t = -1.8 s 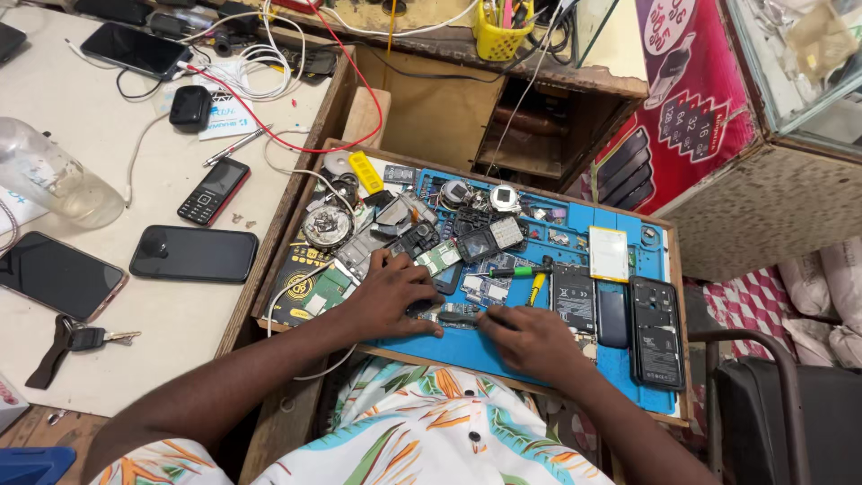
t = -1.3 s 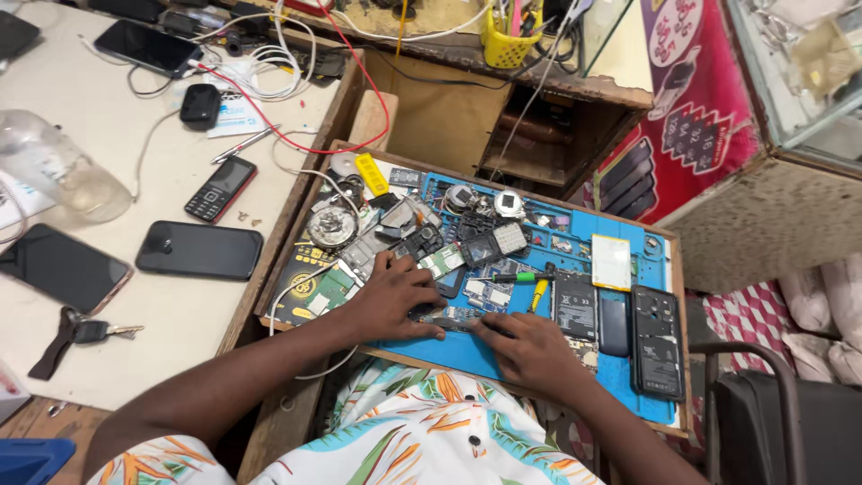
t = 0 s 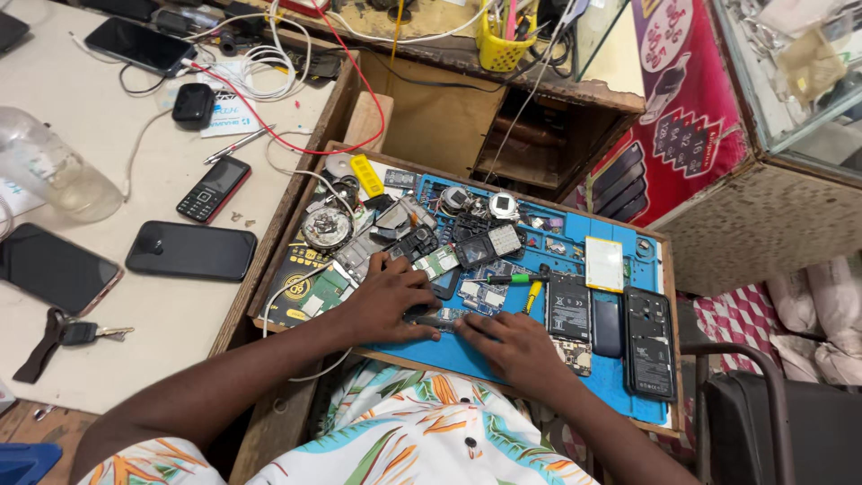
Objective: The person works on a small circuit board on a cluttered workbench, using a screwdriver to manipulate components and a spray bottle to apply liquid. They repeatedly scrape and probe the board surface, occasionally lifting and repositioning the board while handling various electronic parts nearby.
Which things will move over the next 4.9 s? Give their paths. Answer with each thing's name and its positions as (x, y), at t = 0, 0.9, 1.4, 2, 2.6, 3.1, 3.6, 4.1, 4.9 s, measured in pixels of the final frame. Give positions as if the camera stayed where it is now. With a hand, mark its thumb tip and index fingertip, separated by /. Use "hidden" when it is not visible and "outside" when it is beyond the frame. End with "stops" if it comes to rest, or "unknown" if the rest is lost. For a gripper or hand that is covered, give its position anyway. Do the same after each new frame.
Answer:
gray and white cleaning toothbrush: (458, 326) (483, 322) (499, 319) (493, 313) (501, 315) (486, 320) stops
right hand: (486, 355)/(460, 323) (513, 347)/(490, 322) (523, 340)/(498, 315) (522, 337)/(496, 312) (527, 339)/(503, 314) (517, 343)/(493, 320) (507, 339)/(483, 316) (510, 348)/(480, 319) (507, 346)/(480, 320)

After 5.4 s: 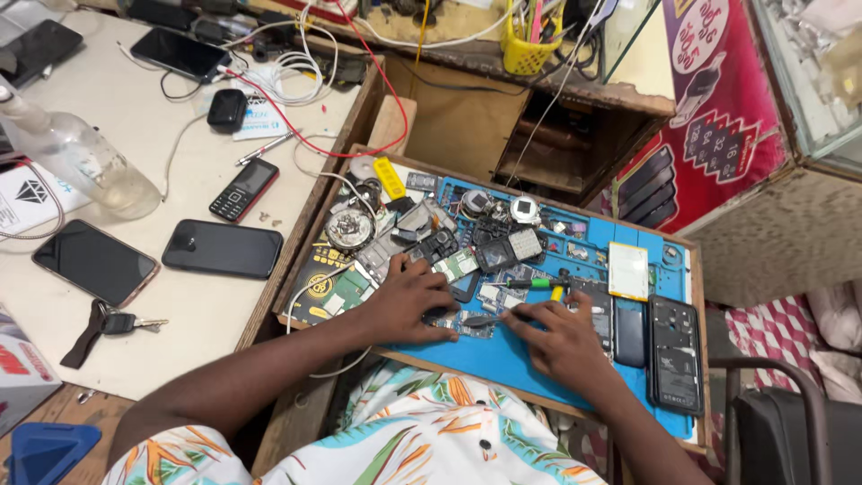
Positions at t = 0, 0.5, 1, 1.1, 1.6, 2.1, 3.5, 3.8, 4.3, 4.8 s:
gray and white cleaning toothbrush: (501, 317) (490, 327) (501, 320) (488, 325) (496, 321) (494, 326) (481, 328) (485, 328) (495, 326) (482, 333)
right hand: (531, 344)/(501, 321) (525, 351)/(494, 325) (526, 345)/(502, 318) (527, 354)/(496, 325) (518, 344)/(496, 319) (523, 348)/(495, 322) (513, 355)/(485, 328) (514, 345)/(488, 325) (518, 346)/(491, 327) (513, 353)/(487, 330)

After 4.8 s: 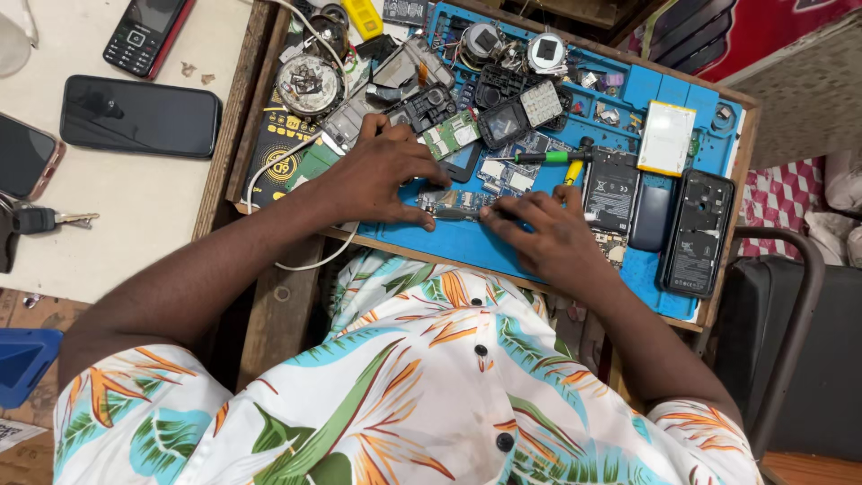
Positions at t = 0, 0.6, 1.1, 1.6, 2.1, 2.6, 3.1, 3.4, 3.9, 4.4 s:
gray and white cleaning toothbrush: (482, 214) (482, 211) (496, 209) (487, 211) (496, 212) (483, 214) (491, 212) (494, 212) (492, 211) (508, 195)
right hand: (516, 237)/(488, 212) (517, 240)/(488, 209) (518, 230)/(492, 209) (514, 238)/(488, 212) (520, 235)/(491, 212) (515, 237)/(486, 215) (521, 239)/(490, 213) (524, 235)/(491, 210) (522, 236)/(491, 213) (534, 221)/(505, 197)

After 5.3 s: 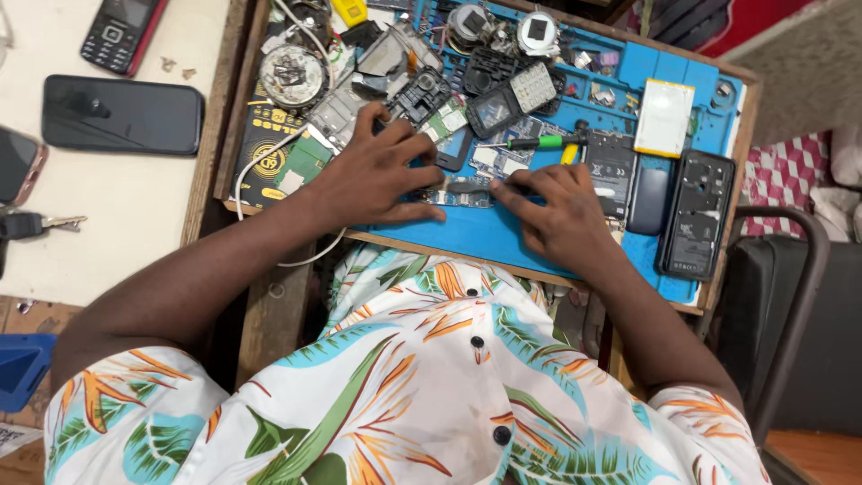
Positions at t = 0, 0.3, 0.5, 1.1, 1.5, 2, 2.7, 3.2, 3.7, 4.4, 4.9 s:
gray and white cleaning toothbrush: (496, 187) (486, 189) (480, 188) (513, 164) (511, 178) (501, 189) (509, 186) (500, 198) (495, 192) (487, 188) (488, 190)
left hand: (442, 221)/(429, 185) (443, 213)/(432, 181) (439, 217)/(432, 181) (441, 217)/(432, 178) (453, 213)/(448, 173) (445, 183)/(450, 176) (436, 218)/(437, 179) stops
right hand: (525, 218)/(494, 188) (520, 219)/(486, 190) (501, 208)/(477, 190) (544, 194)/(512, 167) (536, 194)/(514, 175) (534, 201)/(504, 187) (534, 208)/(512, 190) (524, 217)/(502, 202) (523, 212)/(497, 196) (513, 209)/(487, 189) (517, 217)/(486, 193)

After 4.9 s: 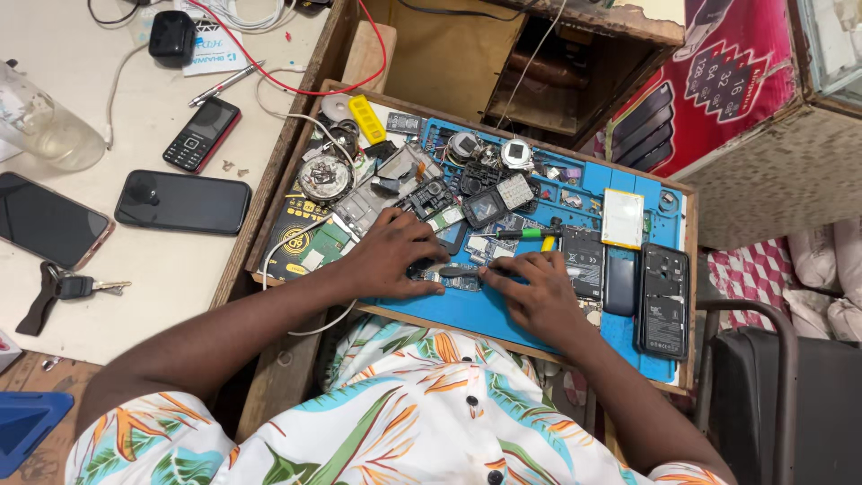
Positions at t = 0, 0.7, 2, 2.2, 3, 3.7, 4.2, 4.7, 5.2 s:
right hand: (508, 296)/(481, 274) (509, 297)/(481, 274) (514, 294)/(485, 273) (513, 298)/(484, 280) (511, 303)/(483, 286) (514, 300)/(485, 283) (516, 303)/(487, 292) (518, 303)/(490, 288) (515, 301)/(489, 281)

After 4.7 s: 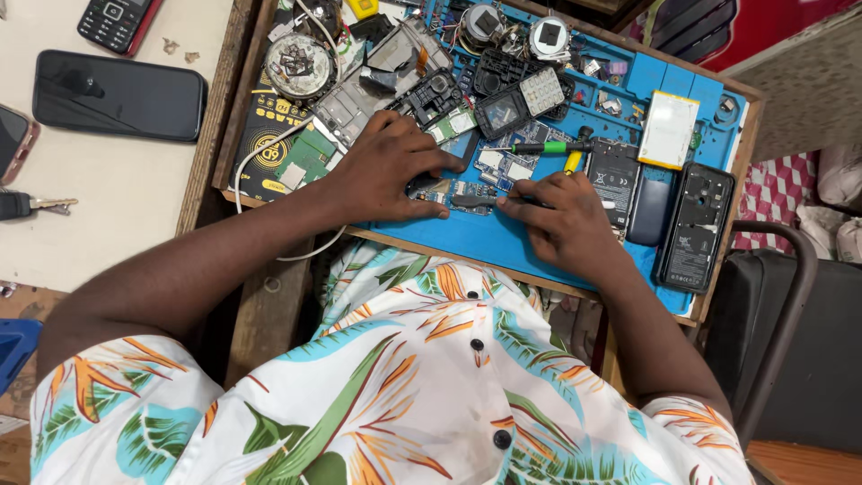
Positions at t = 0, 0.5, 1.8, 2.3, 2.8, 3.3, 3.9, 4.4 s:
gray and white cleaning toothbrush: (500, 201) (507, 193) (520, 212) (496, 225) (489, 223) (490, 223) (498, 236) (489, 233)
right hand: (532, 224)/(503, 206) (528, 222)/(502, 199) (549, 237)/(519, 214) (503, 257)/(495, 226) (490, 251)/(488, 228) (492, 251)/(489, 226) (495, 260)/(494, 237) (491, 259)/(487, 235)

